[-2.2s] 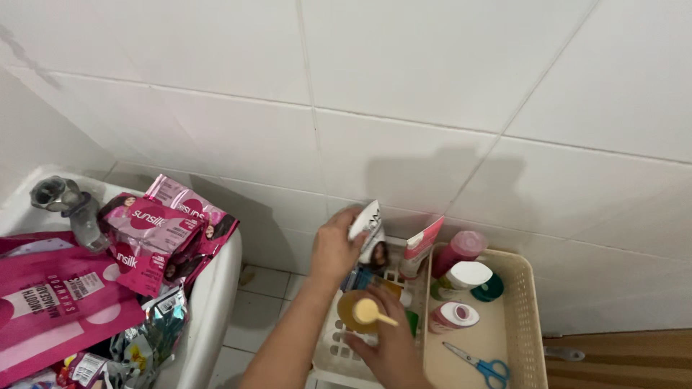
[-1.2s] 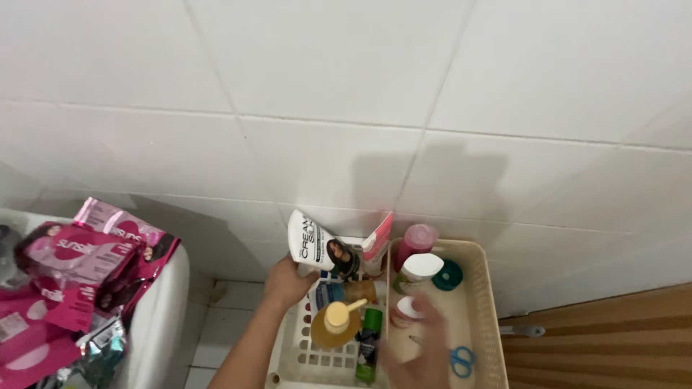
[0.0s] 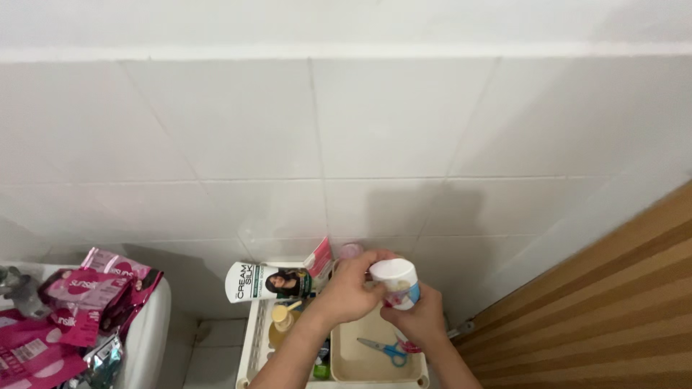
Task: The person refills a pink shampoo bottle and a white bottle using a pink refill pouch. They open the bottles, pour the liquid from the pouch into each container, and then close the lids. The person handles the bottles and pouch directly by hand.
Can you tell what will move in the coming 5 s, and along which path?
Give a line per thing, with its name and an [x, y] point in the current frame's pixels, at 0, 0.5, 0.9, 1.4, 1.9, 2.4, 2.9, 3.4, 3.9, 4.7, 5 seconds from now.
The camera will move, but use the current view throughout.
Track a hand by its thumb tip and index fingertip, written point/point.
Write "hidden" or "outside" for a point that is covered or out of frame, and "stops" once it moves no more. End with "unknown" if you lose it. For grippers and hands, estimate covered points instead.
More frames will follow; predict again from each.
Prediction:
pink and white Hana shampoo bottle: [404, 309] [402, 321] [412, 317] [411, 329] [403, 299] hidden hidden hidden [371, 287] [396, 293] [367, 293]
white oval bottle cap: [393, 272] [397, 251] [406, 240] [403, 270] [389, 273] hidden hidden hidden [387, 264] [415, 276] [373, 273]
left hand: [388, 284]/[392, 257] [415, 261]/[420, 254] [422, 251]/[410, 264] [438, 244]/[435, 266] [400, 238]/[381, 215] [389, 279]/[381, 289] [388, 288]/[383, 286] [398, 293]/[395, 281] [376, 296]/[357, 277] [392, 307]/[376, 284] [379, 299]/[355, 282]
right hand: [381, 307]/[389, 290] [379, 303]/[383, 286] [382, 302]/[391, 273] [393, 327]/[392, 278] [384, 311]/[386, 281] [361, 311]/[367, 293] [360, 310]/[372, 289] [372, 311]/[379, 292] [411, 233]/[402, 226] [384, 221]/[378, 226] [364, 290]/[357, 257]

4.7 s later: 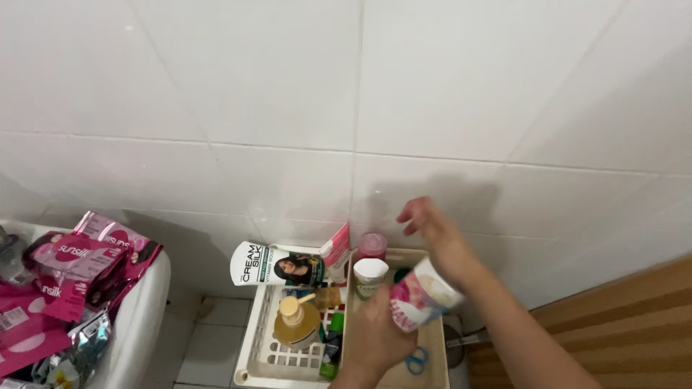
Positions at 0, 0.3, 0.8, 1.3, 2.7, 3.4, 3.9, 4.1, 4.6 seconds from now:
pink and white Hana shampoo bottle: [417, 298] [382, 293] [368, 302] stops
white oval bottle cap: [440, 281] [389, 271] [367, 289] stops
pink and white tube: [336, 250] [336, 250] [336, 250] [336, 250] [336, 250] [336, 212] [439, 253] [427, 240] [410, 257]
round dark teal lid: [401, 274] [401, 274] [401, 274] [401, 274] [401, 274] [401, 274] [401, 274] [412, 276] [397, 313]
left hand: [416, 316]/[398, 287] [396, 302]/[371, 280] [378, 306]/[351, 274] [376, 304]/[352, 272] [361, 366]/[350, 328] [258, 295]/[250, 280] [423, 330]/[419, 325] [421, 297]/[420, 287] [413, 349]/[416, 341]
right hand: [416, 214]/[406, 220] [383, 292]/[377, 253] [369, 305]/[361, 274] [369, 302]/[371, 276] [411, 255]/[404, 238] [360, 191]/[359, 188] [448, 231]/[449, 222] [445, 229]/[448, 219] [419, 246]/[415, 234]

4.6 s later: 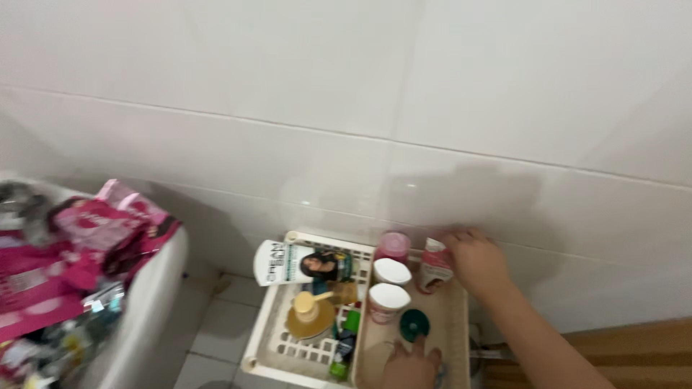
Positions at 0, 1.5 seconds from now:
pink and white tube: [435, 266] [426, 296]
round dark teal lid: [414, 324] [403, 339]
left hand: [427, 364]/[431, 355] [283, 303]/[292, 294]
right hand: [447, 257]/[444, 242] [441, 288]/[438, 273]

